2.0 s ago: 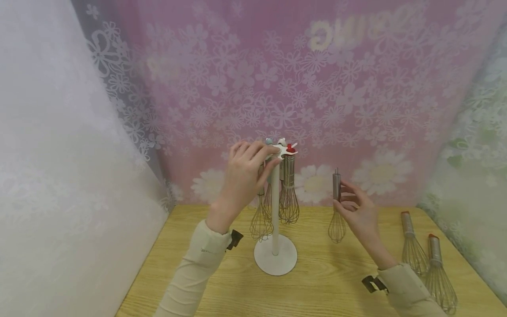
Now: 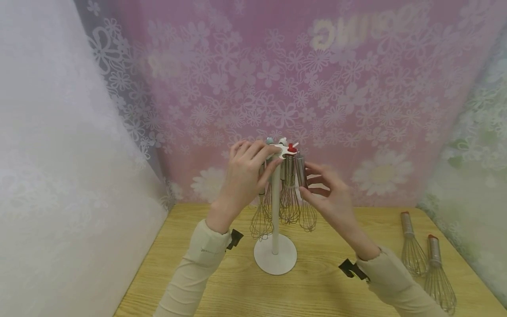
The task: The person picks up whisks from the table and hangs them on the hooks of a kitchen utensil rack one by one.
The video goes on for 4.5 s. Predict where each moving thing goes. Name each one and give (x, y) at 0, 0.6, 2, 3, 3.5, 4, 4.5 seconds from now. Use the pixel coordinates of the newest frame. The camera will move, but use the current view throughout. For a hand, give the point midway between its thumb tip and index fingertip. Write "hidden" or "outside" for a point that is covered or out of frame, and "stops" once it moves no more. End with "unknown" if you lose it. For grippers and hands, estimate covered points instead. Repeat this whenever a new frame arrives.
right hand: (306, 177) (302, 179) (300, 180) (330, 178) (350, 179) (366, 184) (382, 186)

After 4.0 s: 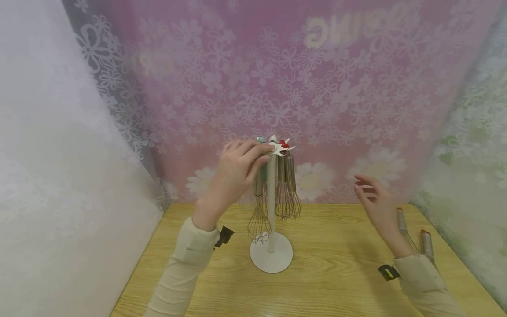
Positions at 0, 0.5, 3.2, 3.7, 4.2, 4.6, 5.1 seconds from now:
large steel whisk with red cap: (404, 231) hidden (401, 237) (397, 230) (391, 222) (385, 216) (379, 210)
right hand: (360, 181) (376, 183) (401, 218) (399, 208) (391, 203) (388, 197) (382, 191)

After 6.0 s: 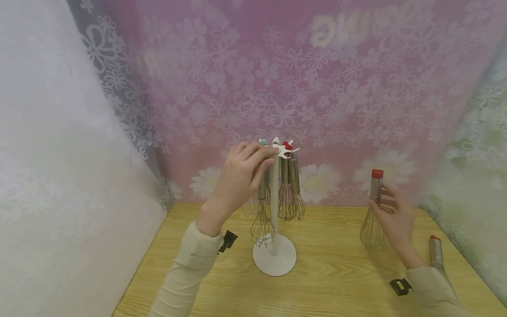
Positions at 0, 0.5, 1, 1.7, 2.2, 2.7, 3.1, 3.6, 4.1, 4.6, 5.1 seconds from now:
large steel whisk with red cap: (374, 210) (365, 205) (354, 202) (337, 198) (324, 197) (310, 200) (305, 202) (300, 202) (295, 199) (293, 197) (291, 197)
right hand: (380, 193) (371, 190) (359, 186) (344, 182) (329, 180) (313, 182) (307, 185) (301, 184) (298, 183) stops

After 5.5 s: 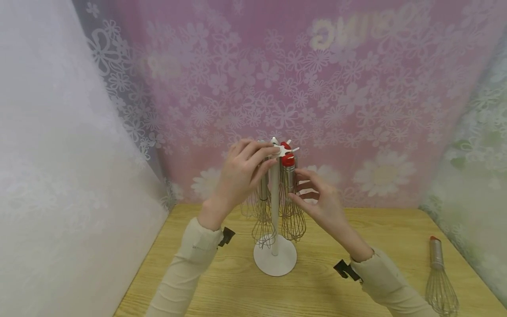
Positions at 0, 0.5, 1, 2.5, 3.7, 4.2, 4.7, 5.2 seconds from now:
right hand: (296, 184) (296, 184) (295, 184) (323, 177) (381, 177) (404, 184) (420, 192) (431, 205)

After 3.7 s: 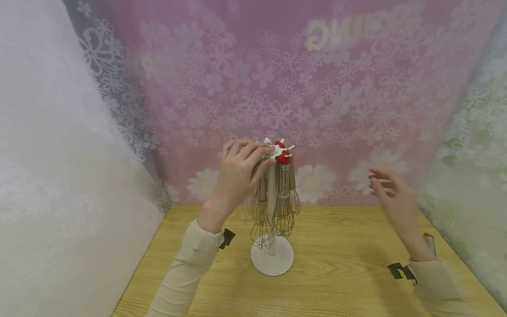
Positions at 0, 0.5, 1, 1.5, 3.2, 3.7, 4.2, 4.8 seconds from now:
large steel whisk with red cap: (430, 246) (430, 246) (430, 246) (430, 246) hidden hidden (423, 259) (414, 248)
right hand: (375, 175) (398, 182) (413, 190) (424, 202) unknown

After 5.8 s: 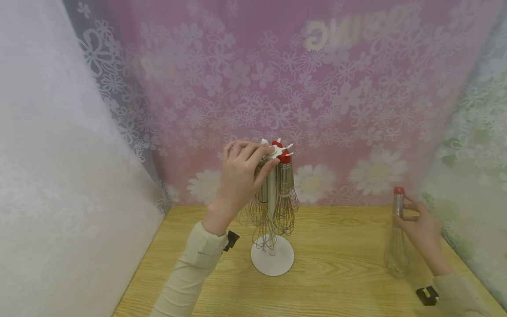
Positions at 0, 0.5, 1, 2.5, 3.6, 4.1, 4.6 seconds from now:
large steel whisk with red cap: (397, 231) (385, 225) (376, 221) (343, 213) (316, 207) (302, 201) (296, 204)
right hand: (403, 204) (391, 200) (380, 197) (347, 192) (319, 184) (302, 180) (296, 181)

